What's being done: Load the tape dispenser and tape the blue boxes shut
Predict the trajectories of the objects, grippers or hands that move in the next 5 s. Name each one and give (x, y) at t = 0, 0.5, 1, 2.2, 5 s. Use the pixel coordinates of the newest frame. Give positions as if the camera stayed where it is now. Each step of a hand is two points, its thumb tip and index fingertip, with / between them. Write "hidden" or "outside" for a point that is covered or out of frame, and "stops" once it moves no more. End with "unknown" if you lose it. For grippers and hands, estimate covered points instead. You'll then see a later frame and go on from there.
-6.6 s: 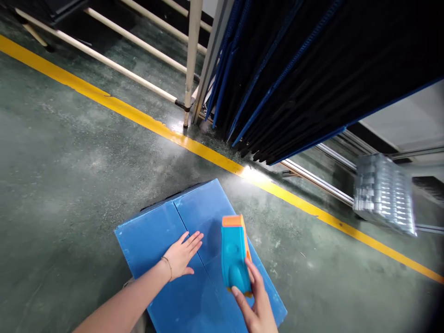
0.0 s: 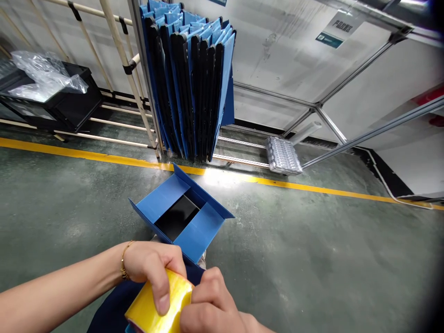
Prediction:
yellow tape roll: (160, 305) (160, 309) (163, 303) (161, 304) (183, 295)
left hand: (168, 317)/(166, 307) (166, 322)/(166, 313) (168, 311)/(171, 305) (172, 300)/(177, 299) (182, 327)/(178, 308)
right hand: outside outside/(188, 330) outside outside (212, 303)/(201, 296)

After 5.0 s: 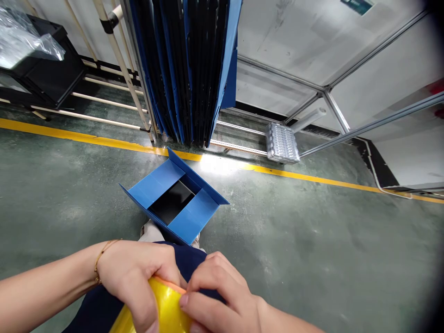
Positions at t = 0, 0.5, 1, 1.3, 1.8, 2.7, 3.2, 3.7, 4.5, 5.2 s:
orange and teal tape dispenser: hidden (218, 332) outside outside (211, 326) (200, 308) (205, 316) (201, 322) stops
yellow tape roll: (161, 311) (175, 320) (166, 316) (166, 308) (164, 302) (161, 271) (164, 279) (163, 284) (164, 288) (162, 290)
right hand: (194, 327)/(184, 310) (194, 308)/(197, 289) (196, 302)/(200, 321) (198, 302)/(203, 318) (195, 303)/(201, 315) (190, 250)/(206, 267) (193, 259)/(200, 273) (201, 272)/(206, 278) (193, 271)/(198, 277) (190, 276)/(191, 279)

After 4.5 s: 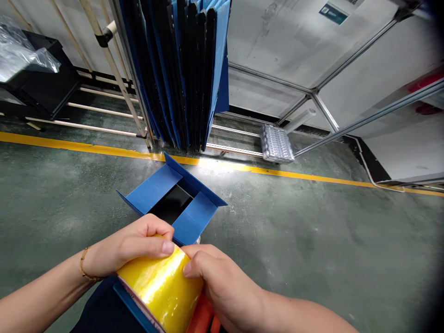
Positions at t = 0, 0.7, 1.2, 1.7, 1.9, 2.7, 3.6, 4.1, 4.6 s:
orange and teal tape dispenser: (198, 316) (198, 317) (196, 318) (194, 320) (194, 320) (195, 326) (191, 326) stops
yellow tape roll: (162, 287) (160, 289) (157, 289) (155, 291) (154, 291) (155, 294) (152, 296) (153, 295) (154, 293)
right hand: (189, 269)/(194, 274) (186, 273)/(187, 277) (183, 278)/(181, 281) (179, 281)/(179, 281) (181, 286)/(179, 284) (177, 288)/(182, 285) (177, 294)/(180, 286) (172, 299)/(171, 289) (171, 295)/(171, 285)

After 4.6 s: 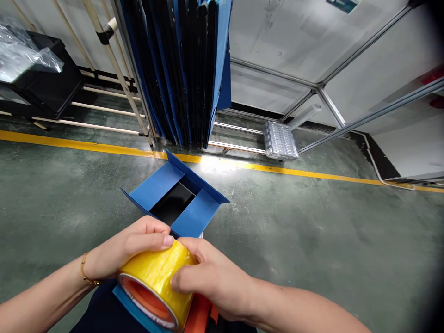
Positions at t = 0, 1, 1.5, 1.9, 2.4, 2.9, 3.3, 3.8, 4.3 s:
left hand: (175, 241)/(151, 250) (177, 240)/(152, 250) (178, 241)/(153, 250) (174, 238)/(158, 254) (178, 238)/(168, 255) (178, 239)/(166, 255) (179, 241)/(164, 252) stops
right hand: (174, 286)/(174, 277) (174, 287)/(179, 277) (175, 286)/(176, 275) (196, 264)/(186, 256) (187, 275)/(190, 281) (193, 269)/(182, 269) (192, 272)/(182, 271) (191, 279)/(179, 280) (187, 279)/(178, 272)

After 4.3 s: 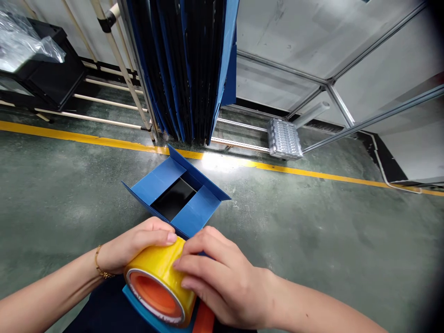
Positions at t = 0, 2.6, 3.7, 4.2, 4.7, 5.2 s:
orange and teal tape dispenser: (196, 318) hidden (211, 287) (213, 286) (216, 285) (216, 280)
yellow tape roll: (160, 281) (181, 244) (170, 259) (169, 261) (169, 265) (169, 260)
left hand: (180, 238)/(162, 250) (193, 217)/(180, 228) (190, 227)/(168, 236) (187, 227)/(164, 236) (190, 236)/(162, 247) (189, 231)/(163, 244)
right hand: (188, 278)/(178, 270) (202, 256)/(201, 254) (210, 262)/(199, 258) (215, 263)/(200, 262) (193, 271)/(191, 266) (199, 263)/(196, 259)

